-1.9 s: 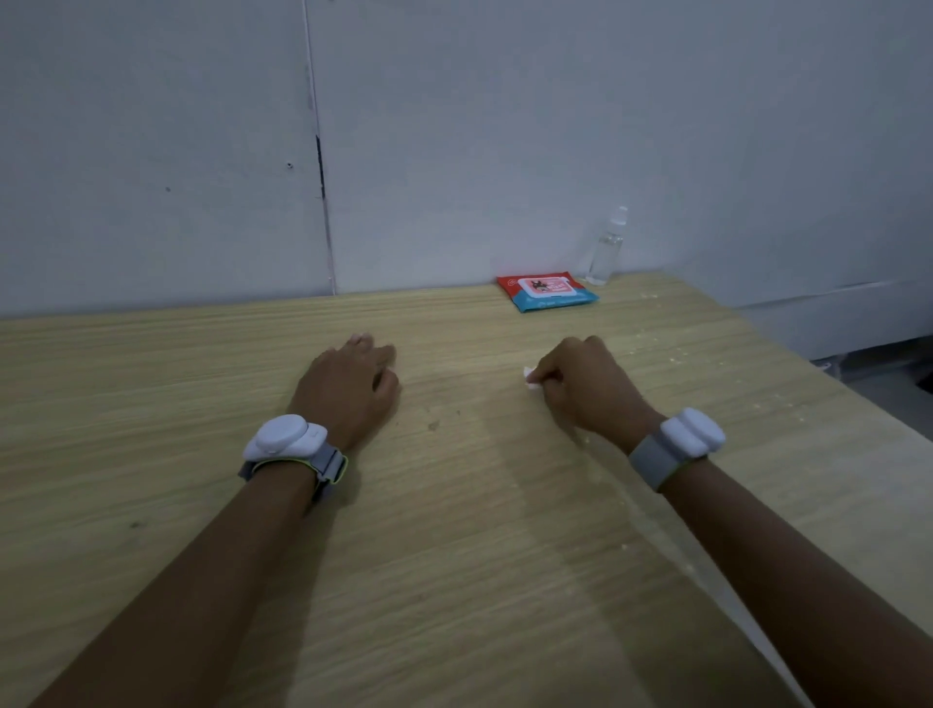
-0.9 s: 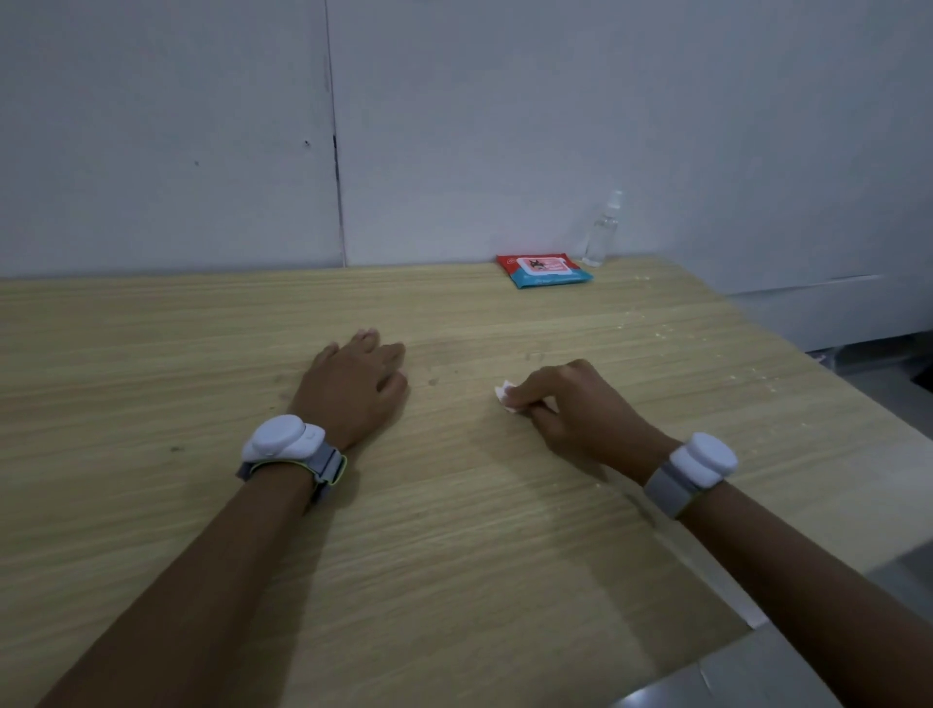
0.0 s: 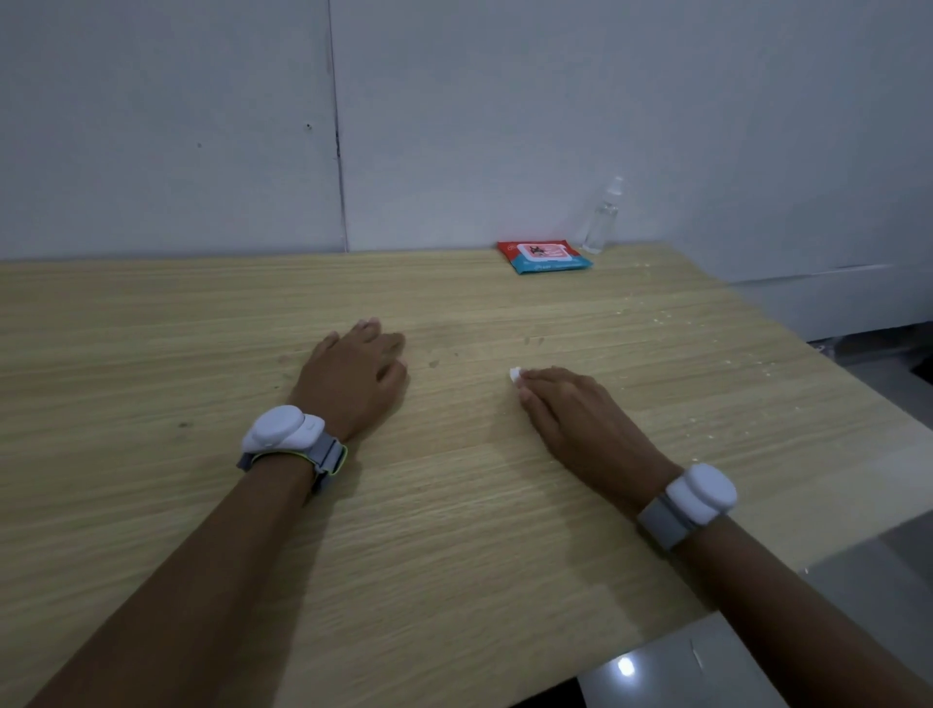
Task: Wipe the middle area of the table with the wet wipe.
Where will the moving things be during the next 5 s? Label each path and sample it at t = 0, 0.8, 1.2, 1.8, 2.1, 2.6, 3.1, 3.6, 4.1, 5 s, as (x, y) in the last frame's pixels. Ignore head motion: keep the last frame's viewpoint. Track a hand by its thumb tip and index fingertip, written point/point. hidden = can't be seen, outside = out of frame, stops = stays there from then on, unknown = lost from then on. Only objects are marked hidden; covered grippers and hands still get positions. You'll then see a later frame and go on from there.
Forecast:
white wet wipe: (516, 375) (533, 404) (560, 446) (553, 489) (558, 450) (572, 470) (594, 448) (571, 439) (589, 415) (553, 393)
left hand: (399, 359)/(401, 332) (400, 357)/(399, 331) (400, 360)/(399, 332) (471, 376)/(467, 345) (486, 391)/(472, 350) (490, 377)/(468, 346) (486, 375)/(467, 345) stops
right hand: (527, 388)/(515, 369) (556, 430)/(533, 400) (587, 472)/(558, 437) (593, 533)/(559, 483) (583, 487)/(560, 443) (599, 491)/(575, 469) (620, 472)/(594, 445) (590, 451)/(566, 438) (608, 425)/(584, 413) (559, 395)/(548, 393)

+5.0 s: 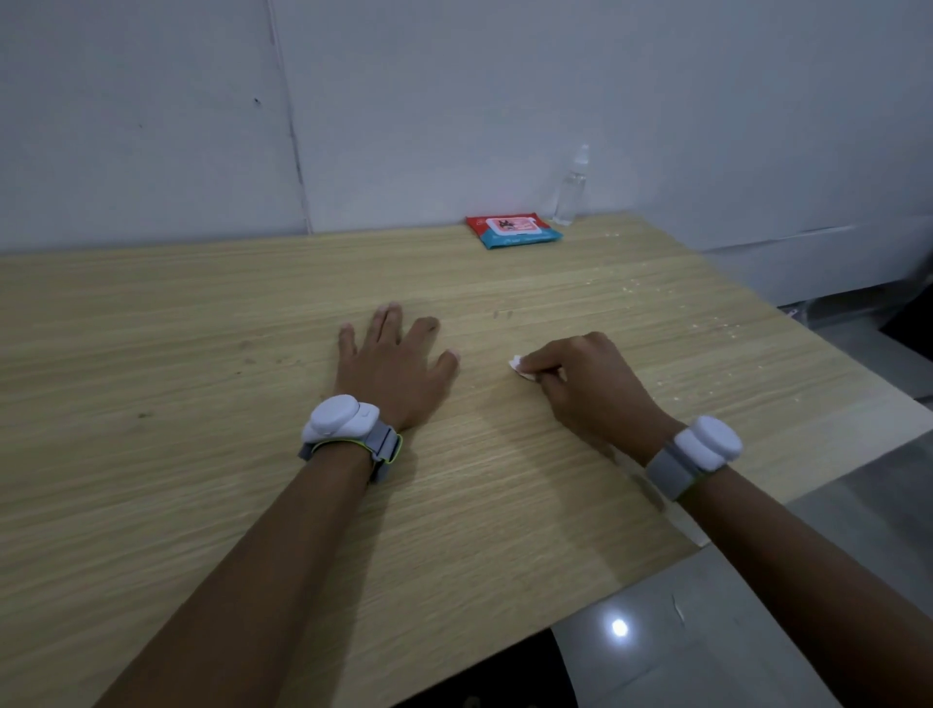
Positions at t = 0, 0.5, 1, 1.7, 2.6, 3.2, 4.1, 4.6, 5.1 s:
white wet wipe: (519, 365) (493, 339) (500, 324) (520, 294) (495, 265) (476, 270) (529, 274) (547, 270) (541, 298)
red and blue wet wipe pack: (513, 229) (513, 229) (513, 229) (513, 229) (513, 229) (501, 243) (509, 239) (515, 227) (513, 229)
left hand: (450, 349)/(434, 320) (451, 348)/(434, 321) (451, 347)/(434, 321) (452, 340)/(432, 305) (461, 295)/(448, 270) (457, 278)/(448, 254) (518, 258)/(523, 248) (537, 247)/(535, 237) (514, 274)/(523, 259)
right hand: (525, 366)/(514, 365) (510, 342)/(491, 337) (509, 346)/(501, 331) (533, 308)/(530, 302) (500, 283)/(494, 274) (491, 278)/(477, 271) (536, 289)/(528, 282) (559, 281)/(545, 269) (564, 314)/(541, 296)

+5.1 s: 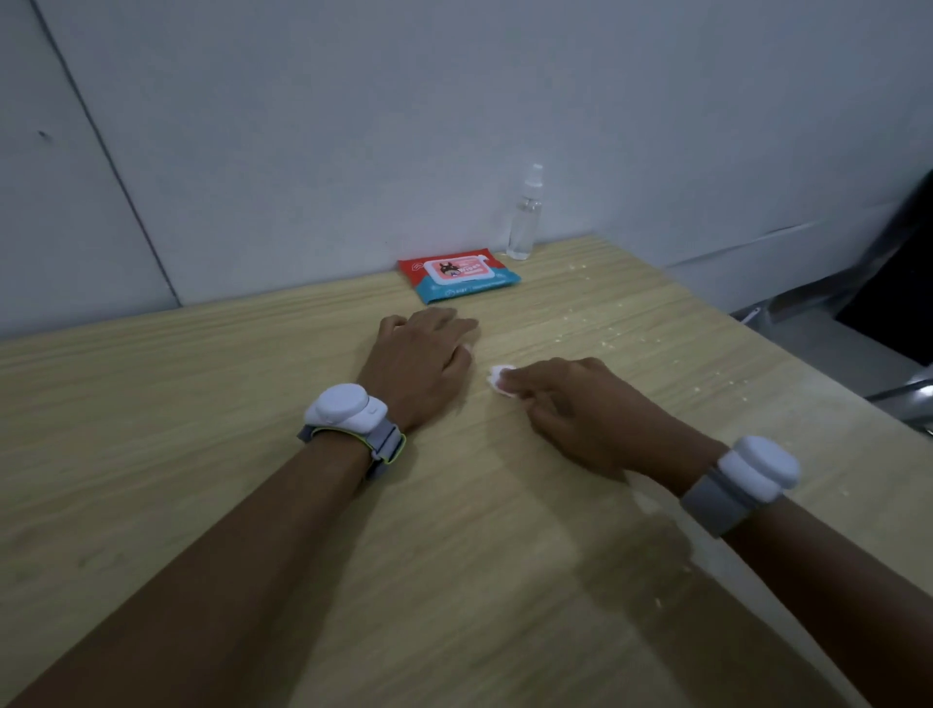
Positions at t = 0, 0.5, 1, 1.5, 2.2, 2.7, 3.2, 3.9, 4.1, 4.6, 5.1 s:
white wet wipe: (500, 380) (538, 425) (566, 436) (586, 455) (633, 491) (630, 504) (625, 553) (716, 557) (658, 558) (641, 507) (647, 529)
left hand: (462, 343)/(472, 319) (466, 377)/(474, 344) (466, 402)/(467, 361) (464, 418)/(464, 374) stops
right hand: (532, 400)/(499, 375) (546, 431)/(538, 435) (572, 438)/(561, 445) (614, 474)/(583, 459) (663, 510)/(632, 485) (646, 515)/(624, 501) (672, 668)/(633, 554) (769, 629)/(721, 555) (713, 627)/(661, 555) (670, 535)/(639, 494) (687, 604)/(648, 523)

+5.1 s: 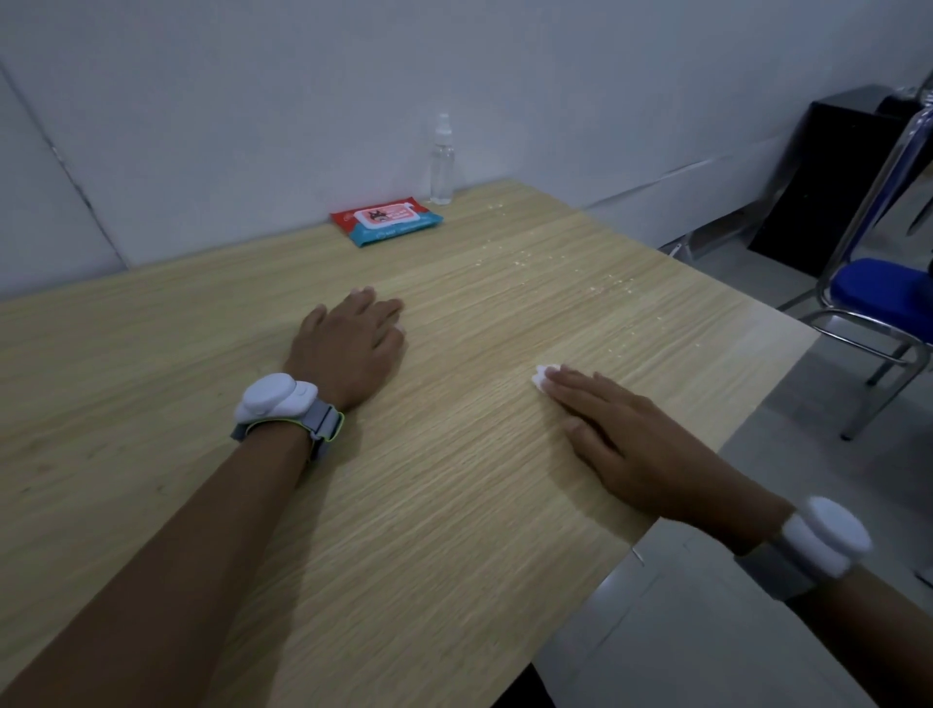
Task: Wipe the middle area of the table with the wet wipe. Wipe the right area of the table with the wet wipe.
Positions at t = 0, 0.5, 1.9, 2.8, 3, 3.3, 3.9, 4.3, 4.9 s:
white wet wipe: (542, 377) (529, 399) (513, 394) (465, 302) (488, 278) (444, 256) (409, 283) (409, 280) (397, 297)
left hand: (396, 325)/(398, 298) (395, 325)/(397, 299) (396, 323)/(398, 297) (391, 308)/(393, 281) (390, 297)/(389, 272) (386, 290)/(387, 265) (377, 285)/(380, 263) (384, 283)/(392, 278) (404, 295)/(394, 303)
right hand: (572, 420)/(544, 375) (555, 420)/(530, 393) (549, 416)/(514, 394) (481, 322)/(467, 303) (504, 291)/(491, 274) (454, 267)/(444, 255) (416, 280)/(405, 278) (424, 272)/(411, 260) (396, 280)/(398, 281)

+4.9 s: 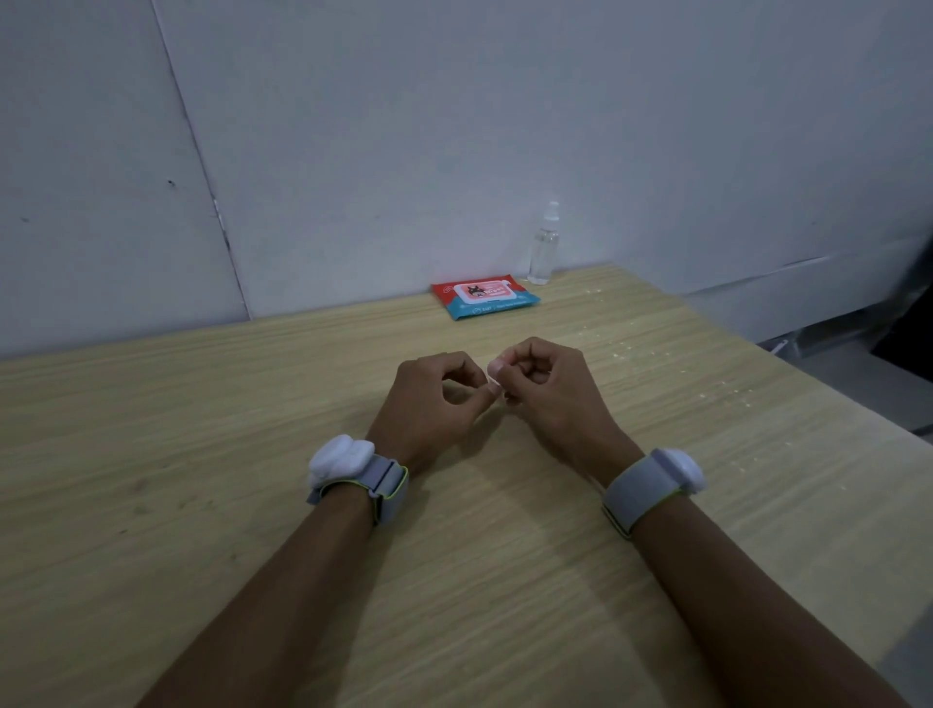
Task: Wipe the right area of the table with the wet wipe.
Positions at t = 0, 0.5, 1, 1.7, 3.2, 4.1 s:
white wet wipe: (493, 382) (495, 384) (495, 379) (500, 382) (581, 452) (728, 536)
left hand: (501, 382)/(488, 389) (480, 379)/(481, 384) (458, 366)/(463, 362) (476, 381)/(479, 369) (508, 398)/(515, 400) (635, 443)/(645, 436)
right hand: (493, 365)/(495, 366) (505, 359)/(497, 362) (515, 341)/(515, 379) (512, 368)/(503, 356) (594, 468)/(580, 458) (757, 569)/(733, 546)

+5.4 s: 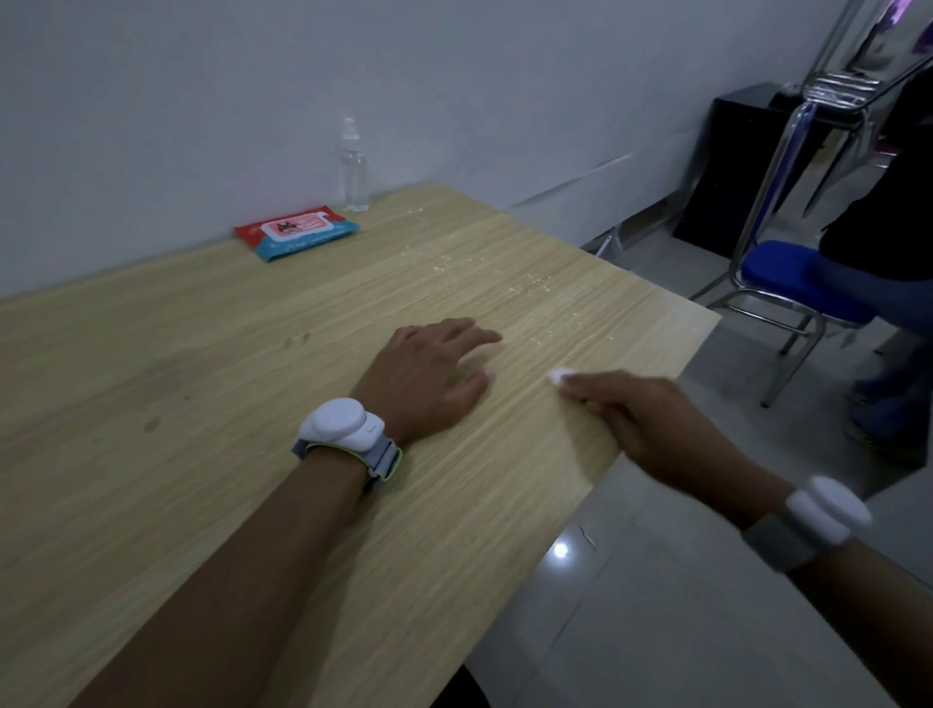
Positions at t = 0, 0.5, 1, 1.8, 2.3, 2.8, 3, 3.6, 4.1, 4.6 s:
white wet wipe: (560, 378) (621, 380) (629, 358) (580, 347) (565, 329) (529, 331) (542, 326) (587, 305) (505, 338) (527, 334)
left hand: (489, 365)/(495, 332) (514, 359)/(490, 350) (503, 355)/(492, 335) (493, 347)/(488, 337) (489, 346)/(485, 335) (490, 346)/(486, 334) (488, 347)/(484, 335) (487, 348)/(478, 321) (486, 347)/(476, 317) (477, 347)/(475, 319)
right hand: (593, 402)/(564, 379) (653, 403)/(629, 390) (636, 357)/(622, 348) (585, 342)/(575, 340) (572, 326)/(568, 347) (535, 327)/(528, 323) (551, 327)/(542, 326) (593, 303)/(588, 312) (514, 336)/(502, 336) (548, 344)/(526, 331)

